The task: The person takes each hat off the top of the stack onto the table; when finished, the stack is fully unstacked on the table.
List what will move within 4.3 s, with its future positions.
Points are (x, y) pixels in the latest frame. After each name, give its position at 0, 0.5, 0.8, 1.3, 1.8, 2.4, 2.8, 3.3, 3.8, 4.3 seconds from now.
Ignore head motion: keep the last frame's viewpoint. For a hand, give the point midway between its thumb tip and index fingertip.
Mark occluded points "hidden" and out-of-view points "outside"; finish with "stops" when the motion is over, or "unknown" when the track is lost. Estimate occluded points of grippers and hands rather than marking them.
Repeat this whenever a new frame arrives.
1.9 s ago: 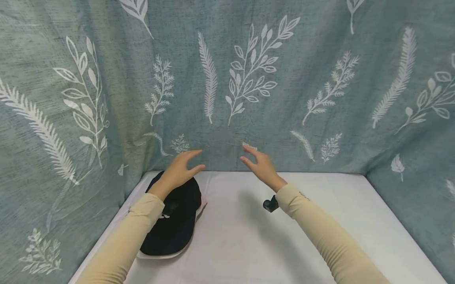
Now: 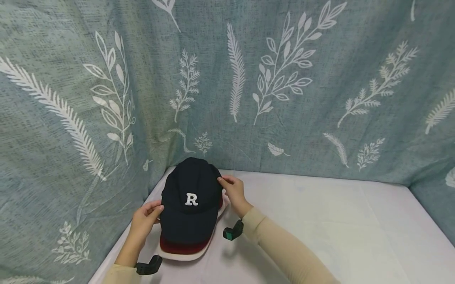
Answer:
navy cap with white R: (191, 200) (216, 192) (272, 197) (331, 212) (332, 219) stops
red Colorado cap: (185, 247) (185, 247) (185, 247) (185, 247) (185, 247) (185, 247) (185, 247) (189, 213) (189, 206) (227, 188)
left hand: (156, 201) (179, 193) (232, 195) (289, 211) (292, 220) (221, 190) (158, 209) (158, 222) (158, 213) (193, 194)
right hand: (210, 176) (237, 167) (286, 173) (341, 188) (341, 202) (282, 173) (218, 186) (211, 192) (212, 186) (246, 167)

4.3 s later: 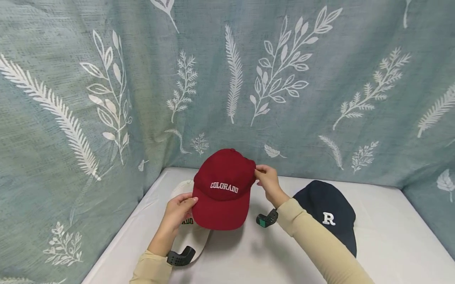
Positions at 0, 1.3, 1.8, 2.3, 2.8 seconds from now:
red Colorado cap: (223, 189) (264, 210) stops
left hand: (189, 195) (226, 210) (184, 200) (154, 226) (154, 229)
right hand: (243, 168) (275, 182) (223, 186) (210, 202) (207, 204)

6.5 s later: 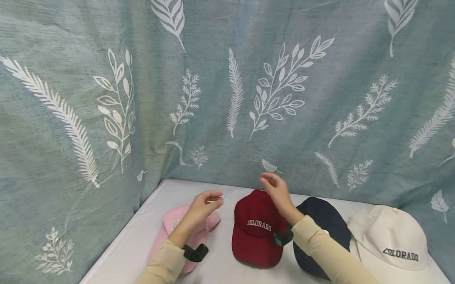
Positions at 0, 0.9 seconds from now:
left hand: (214, 195) (145, 241)
right hand: (252, 175) (205, 213)

